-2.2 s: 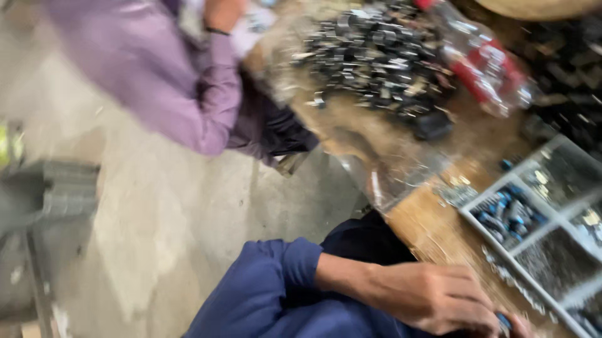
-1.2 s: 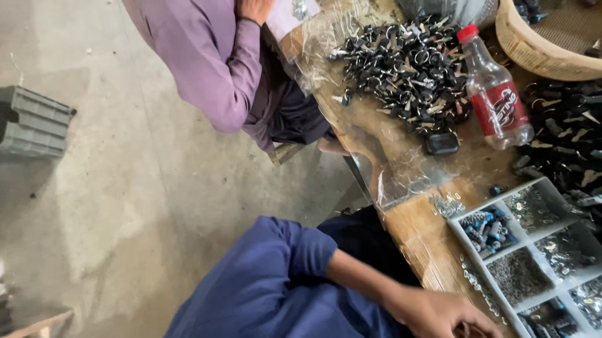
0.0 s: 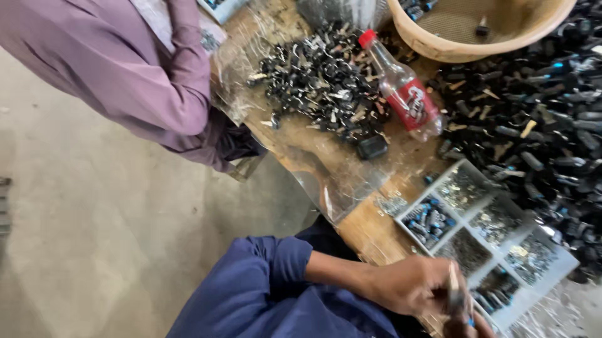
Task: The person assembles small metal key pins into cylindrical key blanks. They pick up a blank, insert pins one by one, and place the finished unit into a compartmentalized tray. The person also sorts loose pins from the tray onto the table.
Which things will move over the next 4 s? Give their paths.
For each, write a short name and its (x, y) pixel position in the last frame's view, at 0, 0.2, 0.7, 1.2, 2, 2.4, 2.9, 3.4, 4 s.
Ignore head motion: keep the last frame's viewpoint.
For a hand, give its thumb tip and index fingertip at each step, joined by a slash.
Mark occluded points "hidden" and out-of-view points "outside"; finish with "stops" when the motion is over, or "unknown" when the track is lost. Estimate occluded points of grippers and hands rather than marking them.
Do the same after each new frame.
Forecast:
grey lock cylinder with blue cap: (468, 319) (440, 294) (471, 295) (502, 295) (478, 283) (504, 281) (482, 274) (497, 289) hidden
black-headed key: (455, 296) (417, 279) outside hidden hidden hidden hidden hidden (423, 175)
left hand: (456, 312)/(470, 295) (430, 289)/(433, 276) outside (501, 226)/(518, 218) (455, 263)/(460, 260) (458, 268)/(454, 260) (467, 267)/(475, 262) (491, 284)/(505, 269) (424, 183)/(439, 172)
right hand: (461, 310)/(460, 299) (449, 303)/(446, 292) (467, 330)/(469, 316) (493, 298)/(505, 284) (478, 288)/(487, 278) (510, 295)/(515, 284) (474, 282)/(499, 276) (498, 295)/(544, 290) outside/(525, 337)

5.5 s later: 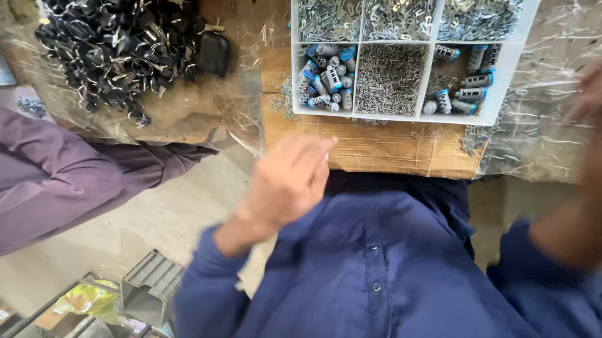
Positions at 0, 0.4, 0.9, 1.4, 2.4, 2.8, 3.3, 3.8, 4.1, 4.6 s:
left hand: (328, 149)/(337, 133) (344, 149)/(346, 123) (364, 147)/(365, 121) (358, 144)/(362, 119) (321, 36)/(338, 1) (382, 58)/(348, 6) (389, 35)/(355, 22) (391, 45)/(351, 20) (393, 34)/(354, 14) (402, 24)/(356, 19)
right hand: (527, 89)/(565, 51) (402, 163)/(419, 128) (402, 151)/(409, 123) (390, 151)/(388, 124) (420, 119)/(408, 109) (423, 119)/(410, 106) (421, 112)/(415, 106) (424, 114)/(413, 104) (423, 109)/(412, 104) (429, 112)/(418, 100)

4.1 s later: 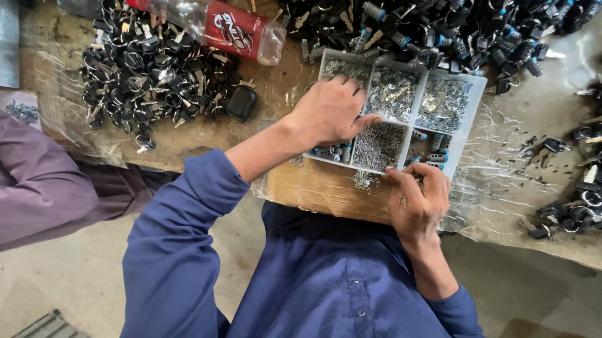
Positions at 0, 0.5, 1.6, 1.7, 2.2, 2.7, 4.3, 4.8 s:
bunch of dull grey flat metal pins: hidden hidden hidden hidden (295, 149) (298, 156) (298, 165) (298, 165)
left hand: (380, 120)/(352, 102) (388, 115)/(353, 105) (369, 39)/(353, 77) (329, 43)/(324, 84) (268, 124)/(290, 147) (281, 138)/(302, 139) unknown
right hand: (398, 176)/(392, 170) (402, 179)/(396, 168) (401, 183)/(416, 177) (390, 196)/(403, 191) (340, 188)/(328, 167) (344, 190)/(332, 167) (372, 216)/(364, 207) (376, 228)/(374, 216)

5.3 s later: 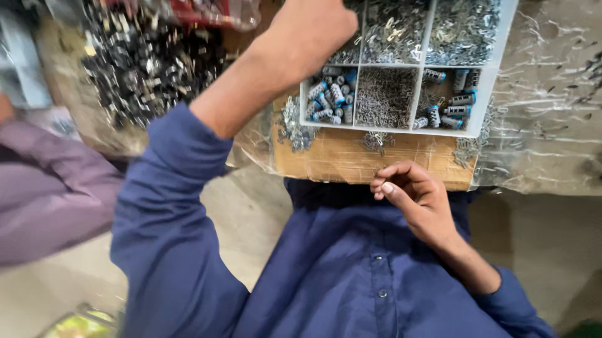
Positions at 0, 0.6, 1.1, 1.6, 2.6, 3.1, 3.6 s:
left hand: (333, 40)/(339, 33) (344, 53)/(348, 28) (351, 48)/(353, 27) (355, 23)/(362, 15) (371, 2)/(371, 4) unknown
right hand: (387, 185)/(383, 175) (457, 145)/(494, 107) (464, 145)/(495, 111) (469, 311)/(408, 282) (381, 263)/(332, 232) (380, 265)/(334, 233) (375, 262)/(332, 233)

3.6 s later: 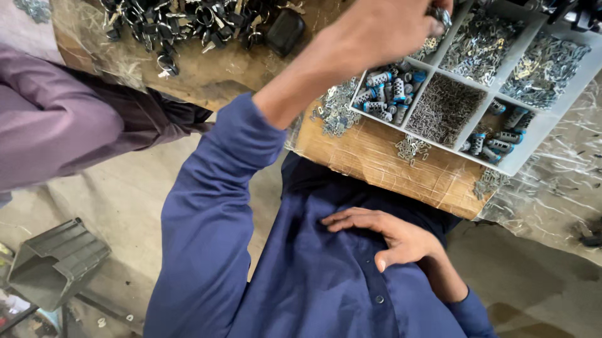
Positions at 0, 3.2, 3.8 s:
right hand: (381, 269)/(331, 228) outside outside

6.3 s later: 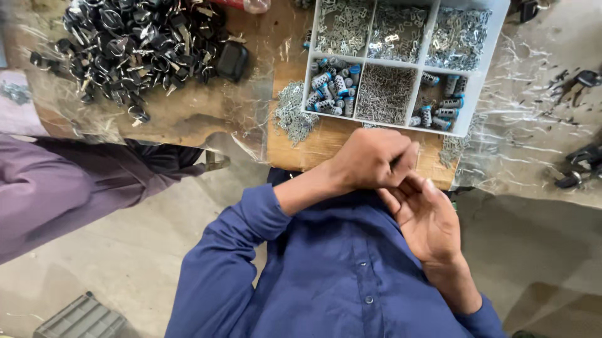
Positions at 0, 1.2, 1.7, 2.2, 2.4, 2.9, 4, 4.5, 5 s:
bunch of shiny flat metal pins: hidden (401, 154) (389, 150) (378, 148) stops
left hand: (418, 148)/(398, 158) (397, 153)/(396, 144) (378, 153)/(379, 146) (354, 204)/(357, 197) (344, 223)/(350, 218) (357, 187)/(362, 178) (369, 172)/(370, 149) (362, 167)/(362, 149) (358, 174)/(352, 154)
right hand: (431, 182)/(398, 166) (446, 182)/(419, 146) (412, 160)/(414, 144) (411, 208)/(413, 205) (387, 245)/(382, 237) (387, 203)/(383, 191) (387, 169)/(397, 155) (388, 168)/(399, 155) (386, 169)/(413, 149)

